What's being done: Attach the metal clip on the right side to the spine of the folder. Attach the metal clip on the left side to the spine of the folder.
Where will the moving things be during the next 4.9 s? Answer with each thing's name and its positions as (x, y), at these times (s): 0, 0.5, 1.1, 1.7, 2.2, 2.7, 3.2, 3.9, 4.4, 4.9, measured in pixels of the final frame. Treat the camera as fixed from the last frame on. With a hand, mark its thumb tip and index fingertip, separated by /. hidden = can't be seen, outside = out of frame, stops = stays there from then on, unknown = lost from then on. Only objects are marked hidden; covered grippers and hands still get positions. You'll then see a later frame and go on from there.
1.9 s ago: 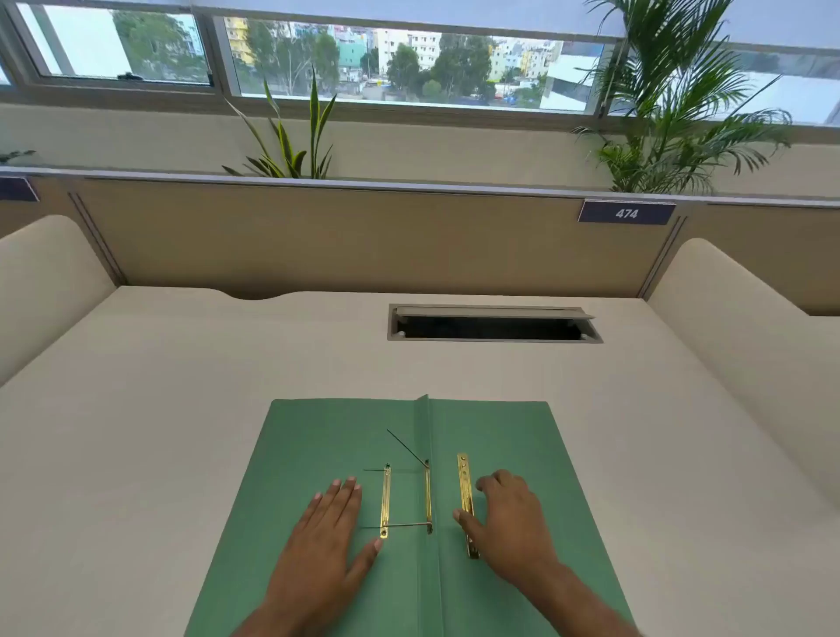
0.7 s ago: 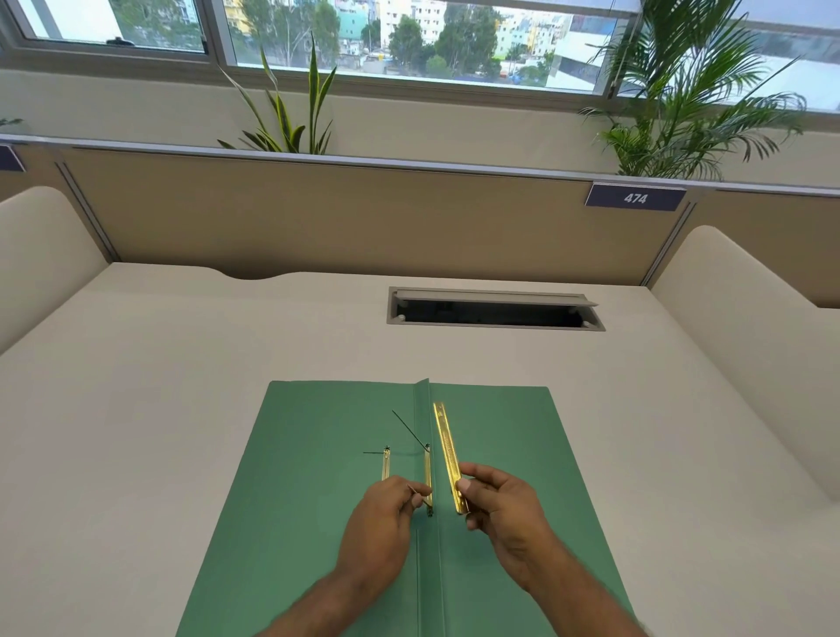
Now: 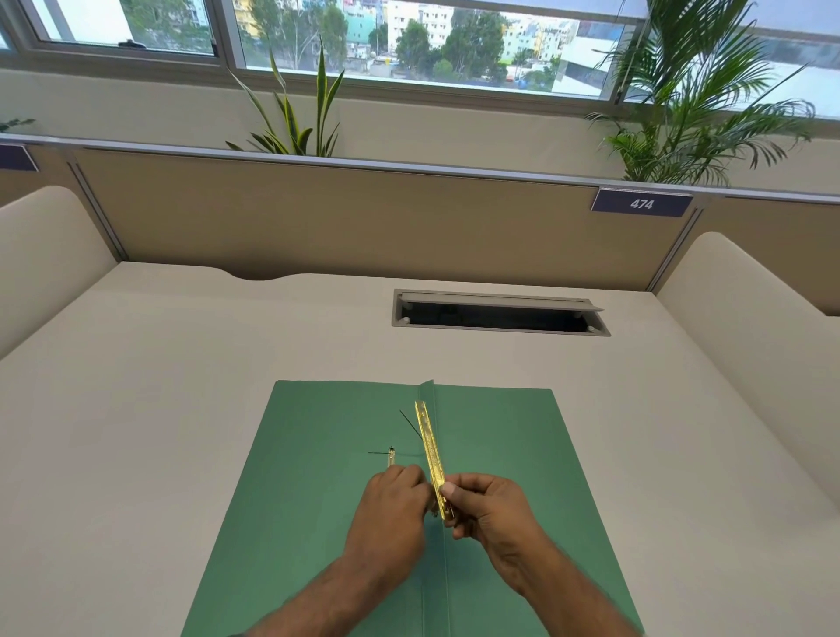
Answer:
wide gold metal clip bar: (433, 462) (423, 476) (409, 464) (402, 462) (405, 466) (426, 471) (434, 473) (433, 481) stops
left hand: (423, 495)/(436, 502) (416, 494)/(434, 493) (404, 472)/(416, 472) (399, 471)/(410, 469) (401, 472)/(413, 472) (427, 478)/(426, 474) (437, 488)/(440, 466) (447, 505)/(441, 469) stops
right hand: (441, 492)/(436, 492) (436, 504)/(433, 509) (422, 430)/(414, 403) (418, 439)/(395, 432) (414, 440)/(394, 435) (446, 449)/(443, 435) (424, 504)/(445, 518) (451, 530)/(435, 529) (435, 543)/(430, 556) (438, 548)/(451, 543)

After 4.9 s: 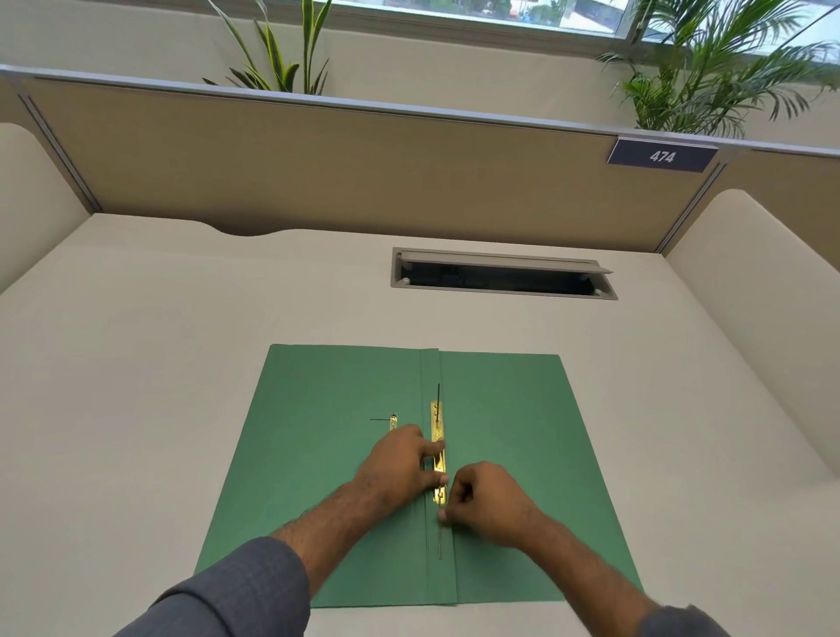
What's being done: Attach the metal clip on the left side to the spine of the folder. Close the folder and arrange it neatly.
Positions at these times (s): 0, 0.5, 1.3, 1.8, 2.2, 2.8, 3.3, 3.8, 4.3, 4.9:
green paper folder: (428, 462) (428, 462) (428, 462) (428, 462) (428, 462) (428, 462) (432, 455) (443, 449) (496, 445) (496, 451)
left hand: (450, 471)/(444, 432) (445, 475)/(441, 444) (445, 477)/(437, 453) (446, 476)/(436, 451) (444, 476)/(439, 450) (390, 435)/(389, 412) (300, 472)/(240, 458) (285, 381)/(277, 375) (464, 440)/(459, 417) (440, 499)/(418, 444)
right hand: (441, 514)/(455, 509) (436, 394)/(435, 393) (438, 397)/(438, 398) (436, 396)/(440, 395) (442, 396)/(450, 392) (447, 458)/(454, 445) (440, 486)/(444, 455) (453, 473)/(451, 447) (550, 374)/(503, 394) (563, 450)/(557, 424)

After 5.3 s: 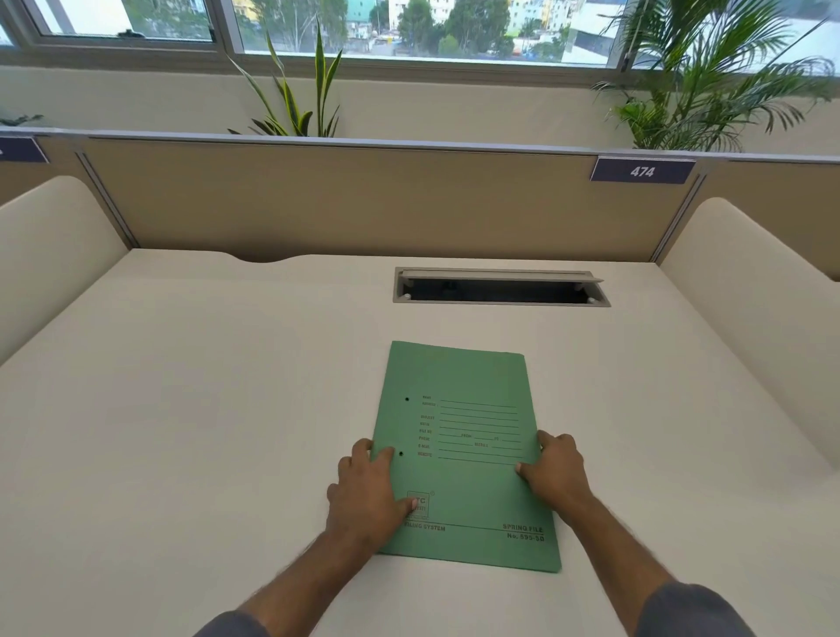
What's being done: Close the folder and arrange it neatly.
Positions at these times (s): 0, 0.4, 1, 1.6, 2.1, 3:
green paper folder: (461, 449) (449, 441) (424, 377) (358, 310) (329, 301) (327, 305)
left hand: (416, 498)/(386, 448) (415, 494)/(372, 465) (371, 422)/(350, 406) (298, 349)/(290, 328) (275, 330)/(269, 318) (291, 329)/(272, 320)
right hand: (517, 466)/(529, 450) (514, 457)/(524, 435) (486, 432)/(492, 418) (438, 377)/(417, 337) (396, 354)/(396, 327) (388, 354)/(398, 345)

